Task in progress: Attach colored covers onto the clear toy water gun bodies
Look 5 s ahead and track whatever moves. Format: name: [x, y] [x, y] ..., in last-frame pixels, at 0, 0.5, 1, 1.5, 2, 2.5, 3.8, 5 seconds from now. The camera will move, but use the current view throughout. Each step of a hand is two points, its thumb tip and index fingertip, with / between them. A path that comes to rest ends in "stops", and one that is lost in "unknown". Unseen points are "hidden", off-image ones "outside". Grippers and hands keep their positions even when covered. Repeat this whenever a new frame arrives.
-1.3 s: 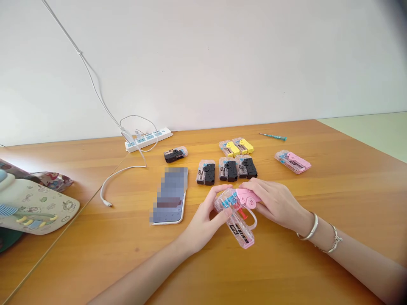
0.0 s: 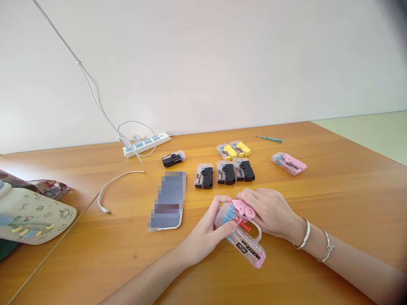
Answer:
clear water gun body with pink base: [240, 237] [241, 239] [238, 246] [238, 249] stops
pink water gun cover: [244, 208] [249, 208] [249, 201] [244, 212] [240, 212] [238, 208] [233, 203] [220, 198]
small pink round cap: [250, 213] [251, 217] [250, 209] [245, 222] [240, 223] [237, 219] [237, 213] hidden
left hand: [238, 221]/[234, 206] [239, 224]/[237, 209] [241, 233]/[239, 217] [237, 224]/[231, 211] [234, 218]/[231, 221] [232, 214]/[231, 218] [233, 212]/[235, 222] [218, 202]/[214, 220]
right hand: [239, 208]/[240, 206] [242, 210]/[245, 205] [245, 202]/[247, 196] [240, 210]/[240, 200] [239, 224]/[229, 202] [246, 201]/[243, 191] [243, 214]/[239, 208] [232, 205]/[228, 207]

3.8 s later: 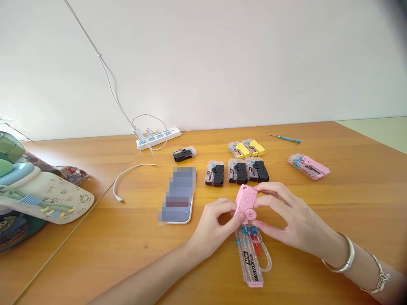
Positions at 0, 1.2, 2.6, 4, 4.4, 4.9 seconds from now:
pink water gun cover: [246, 203] [232, 197] [242, 202] [234, 223] [229, 218] [230, 214]
small pink round cap: [251, 214] hidden hidden hidden hidden [242, 203]
left hand: [246, 213]/[247, 224] [229, 201]/[224, 219] [240, 212]/[250, 214] [233, 203]/[228, 221] [231, 199]/[227, 215] [232, 199]/[232, 215]
right hand: [257, 216]/[253, 210] [244, 206]/[240, 208] [256, 206]/[246, 204] [243, 212]/[239, 213] [239, 209]/[235, 207] [248, 199]/[247, 207]

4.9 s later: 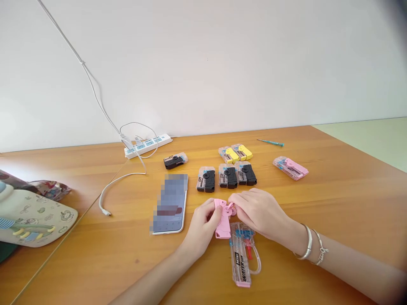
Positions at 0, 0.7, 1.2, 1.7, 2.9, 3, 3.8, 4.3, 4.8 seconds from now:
pink water gun cover: [222, 219] [224, 221] [227, 224] [229, 225] [231, 225] [231, 224] [228, 197] [226, 196] [234, 203]
small pink round cap: [232, 208] [240, 217] [243, 213] [234, 214] [241, 230] [242, 227] [233, 220] [236, 216] [238, 213]
left hand: [223, 204]/[224, 220] [225, 207]/[232, 217] [229, 211]/[237, 222] [234, 214]/[238, 219] [239, 230]/[240, 235] [238, 227]/[241, 228] [228, 208]/[237, 207] [227, 207]/[233, 204] [234, 218]/[231, 228]
right hand: [238, 203]/[237, 211] [244, 210]/[237, 207] [245, 212]/[243, 215] [243, 221]/[235, 218] [244, 232]/[249, 243] [245, 228]/[246, 236] [247, 208]/[238, 208] [238, 215]/[237, 218] [240, 211]/[240, 214]

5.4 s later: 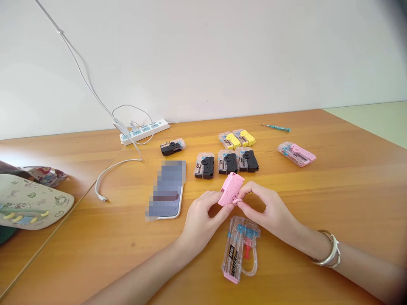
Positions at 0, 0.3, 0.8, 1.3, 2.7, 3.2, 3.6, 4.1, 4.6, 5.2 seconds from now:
clear water gun body with pink base: [237, 248] [237, 248] [237, 248] [237, 248] [237, 248] [238, 257] [226, 214] [214, 199] [218, 202] [217, 206]
pink water gun cover: [231, 189] [231, 190] [233, 191] [233, 191] [241, 181] [250, 172] [248, 174] [236, 203] [239, 206] [239, 207]
small pink round cap: [237, 201] [237, 200] [234, 202] [234, 201] [241, 190] [243, 179] [245, 173] [230, 207] [231, 212] [232, 212]
left hand: [232, 204]/[231, 211] [232, 203]/[228, 214] [232, 204]/[224, 216] [228, 203]/[224, 214] [231, 212]/[232, 191] [250, 256]/[254, 233] [232, 206]/[232, 193] [219, 190]/[216, 180] [221, 193]/[218, 189] [221, 195]/[219, 191]
right hand: [238, 201]/[241, 203] [239, 201]/[242, 202] [234, 201]/[237, 201] [234, 202]/[233, 202] [243, 183]/[246, 179] [249, 177]/[247, 176] [247, 178]/[246, 179] [234, 213]/[230, 202] [234, 214]/[229, 202] [236, 213]/[230, 208]

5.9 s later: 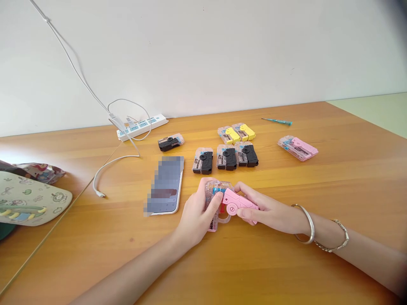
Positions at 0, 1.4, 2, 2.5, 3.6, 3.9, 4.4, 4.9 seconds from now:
clear water gun body with pink base: [216, 202] [217, 202] [227, 195] [227, 190] [273, 147] [275, 151] stops
pink water gun cover: [239, 204] [238, 204] [240, 196] [241, 190] [281, 145] stops
small pink round cap: [231, 208] [229, 208] [233, 197] [234, 194] hidden hidden hidden hidden
clear water gun body with black base: [242, 155] [242, 155] [242, 155] [242, 155] [242, 155] [245, 161] [246, 175] [227, 213]
black water gun cover: [251, 155] [251, 155] [251, 155] [251, 155] [251, 155] [254, 163] [256, 177] [243, 221]
left hand: [220, 191]/[219, 189] [221, 190]/[222, 188] [223, 192]/[224, 193] [226, 198]/[221, 190] [227, 214]/[240, 221] [228, 215]/[240, 222] [228, 212]/[238, 211] [232, 208]/[224, 178]
right hand: [235, 209]/[232, 205] [234, 211]/[232, 206] [235, 200]/[230, 191] [232, 212]/[232, 177] [261, 156]/[256, 146] [250, 170]/[245, 165] [245, 188]/[240, 162] [228, 243]/[217, 191]

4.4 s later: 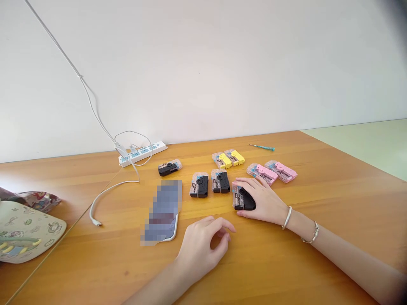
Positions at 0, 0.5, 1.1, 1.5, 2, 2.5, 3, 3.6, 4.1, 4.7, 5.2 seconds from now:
clear water gun body with black base: [238, 197] [222, 235] [218, 235] [221, 238] [222, 240] [223, 238] [223, 243] [219, 233] [224, 248] [222, 235] [221, 236]
black water gun cover: [247, 199] [236, 242] [238, 224] [236, 218] [236, 221] [240, 217] [238, 220] [231, 214] [233, 223] [237, 217] [237, 219]
left hand: [223, 235]/[233, 234] [227, 231]/[219, 201] [228, 227]/[222, 202] [229, 235]/[225, 208] [229, 234]/[226, 210] [232, 228]/[228, 208] [235, 234]/[230, 213] [230, 224]/[220, 205] [229, 228]/[222, 215] [228, 225]/[226, 212] [228, 230]/[229, 210]
right hand: [239, 211]/[233, 185] [225, 269]/[213, 214] [248, 228]/[220, 209] [243, 222]/[225, 206] [244, 221]/[225, 207] [246, 214]/[236, 209] [245, 224]/[229, 211] [237, 215]/[228, 205] [234, 221]/[231, 219] [236, 216]/[235, 211] [233, 218]/[234, 210]

